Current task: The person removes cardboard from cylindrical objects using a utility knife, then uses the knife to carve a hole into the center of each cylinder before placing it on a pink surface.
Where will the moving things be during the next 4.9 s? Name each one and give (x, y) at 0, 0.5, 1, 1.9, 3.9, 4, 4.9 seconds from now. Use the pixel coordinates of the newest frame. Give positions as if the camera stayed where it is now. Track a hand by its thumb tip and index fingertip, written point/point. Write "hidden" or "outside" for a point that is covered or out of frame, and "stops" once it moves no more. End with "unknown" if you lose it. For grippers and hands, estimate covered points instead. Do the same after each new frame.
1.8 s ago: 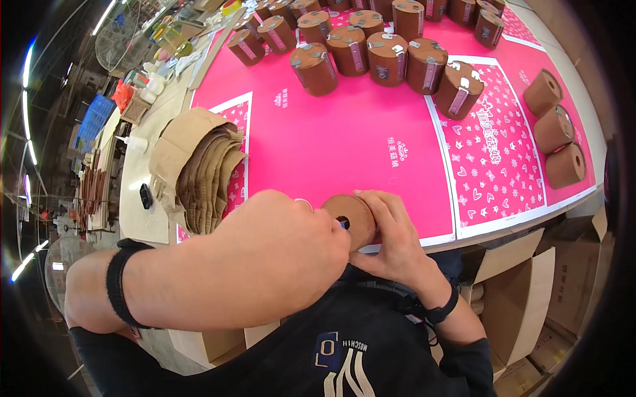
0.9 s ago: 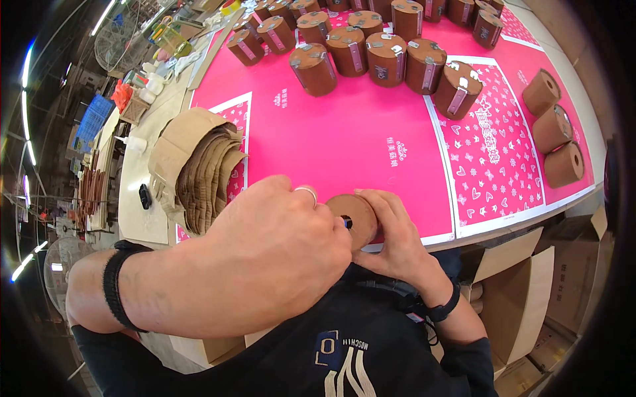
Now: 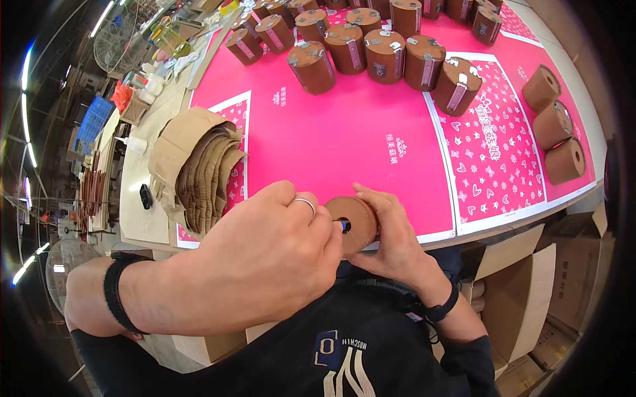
blue utility knife: (344, 226) (323, 234) (313, 224) (329, 231) (321, 174) (320, 172) (280, 198)
brown cylinder with silver strip: (353, 223) (345, 231) (348, 225) (355, 224) (350, 174) (350, 171) (350, 75)
left hand: (296, 264)/(320, 226) (297, 247)/(301, 232) (282, 244)/(296, 220) (305, 259)/(318, 229) (361, 220)/(343, 171) (359, 220)/(342, 173) (299, 205)/(296, 190)
right hand: (348, 248)/(359, 193) (339, 251)/(352, 201) (341, 250)/(360, 193) (344, 254)/(373, 196) (411, 168)/(366, 175) (406, 171)/(368, 172) (384, 117)/(394, 66)

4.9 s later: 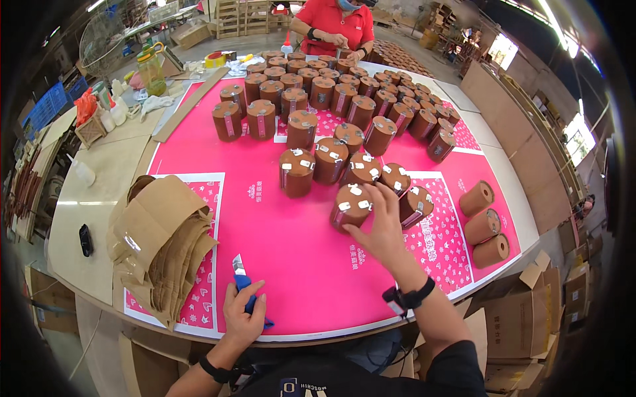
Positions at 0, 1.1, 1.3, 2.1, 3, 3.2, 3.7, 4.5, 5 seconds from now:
blue utility knife: (245, 289) (246, 296) (245, 292) (237, 302) (361, 325) (398, 314) (364, 326) (362, 321) (347, 323)
brown cylinder with silver strip: (352, 207) (339, 131) stops
brown cylinder with white tabs: (477, 198) (477, 198) (477, 198) (484, 190) (327, 304) (327, 304) (301, 313) (302, 334) (309, 314)
cardboard wrapper strip: (474, 200) (474, 200) (474, 200) (480, 193) (326, 306) (326, 306) (301, 312) (302, 334) (309, 314)
left hand: (263, 297)/(262, 283) (262, 303)/(264, 292) (260, 301)/(263, 291) (254, 317)/(256, 306) (353, 346)/(352, 309) (326, 335)/(320, 277) (308, 288)/(286, 292) (296, 337)/(302, 304) (304, 313)/(299, 274)
right hand: (348, 229)/(369, 189) (333, 149)/(351, 146) (338, 146)/(350, 145) (475, 194)/(487, 176) (331, 349)/(351, 300) (387, 324)/(385, 291) (360, 323)/(352, 312) (357, 328)/(357, 311) (343, 329)/(341, 313)

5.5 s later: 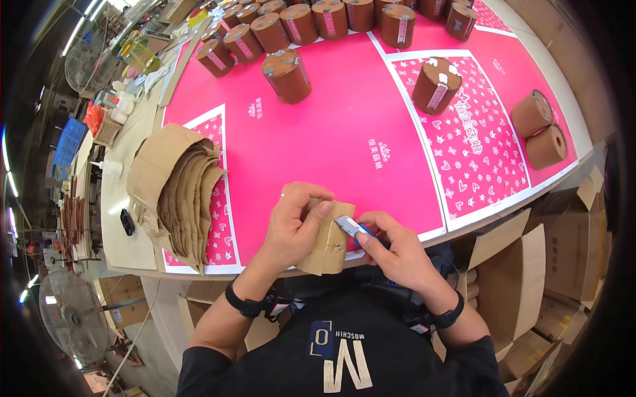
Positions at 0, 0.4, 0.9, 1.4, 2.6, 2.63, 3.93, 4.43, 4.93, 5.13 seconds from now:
blue utility knife: (358, 232) (356, 231) (355, 237) (346, 292) (430, 211) (430, 208) (408, 224) (404, 238) (394, 243) (405, 233)
brown cylinder with white tabs: (326, 236) (325, 239) (327, 239) (330, 243) (408, 234) (408, 232) (349, 86) stops
cardboard wrapper strip: (326, 238) (325, 241) (327, 241) (329, 243) (304, 247) (304, 246) (320, 212) (333, 223) (322, 218) (338, 221)
left hand: (324, 204)/(327, 199) (326, 206)/(328, 202) (326, 204)/(324, 202) (331, 201)/(320, 202) (250, 242)/(258, 220) (248, 244)/(257, 223) (290, 248)/(273, 215) (364, 260)/(359, 224) (351, 248)/(342, 218) (318, 231)/(323, 215)
right hand: (361, 236)/(360, 222) (359, 235)/(358, 220) (359, 239)/(357, 228) (355, 292)/(351, 276) (409, 223)/(432, 188) (404, 225)/(428, 192) (374, 212)/(378, 204) (372, 224)/(376, 210) (364, 231)/(367, 208) (364, 233)/(371, 204)

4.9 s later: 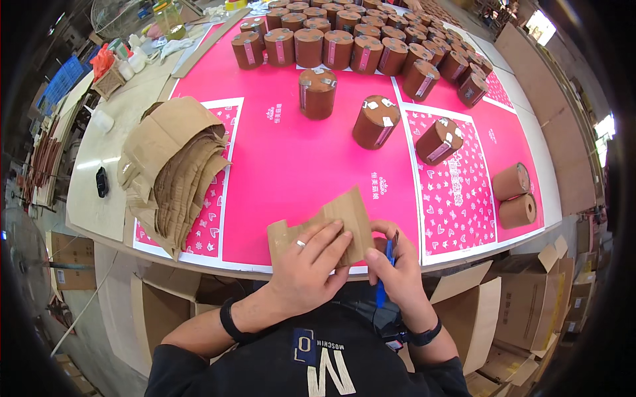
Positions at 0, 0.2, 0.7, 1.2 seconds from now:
blue utility knife: (386, 264) (398, 257) (372, 267) (393, 257)
cardboard wrapper strip: (326, 230) (342, 236) (336, 250) (341, 246)
left hand: (345, 263)/(347, 234) (323, 242)/(327, 228) (316, 236)/(334, 219) (327, 242)/(336, 223)
right hand: (362, 249)/(365, 230) (361, 251)/(374, 227) (345, 254)/(354, 233) (363, 236)/(375, 206)

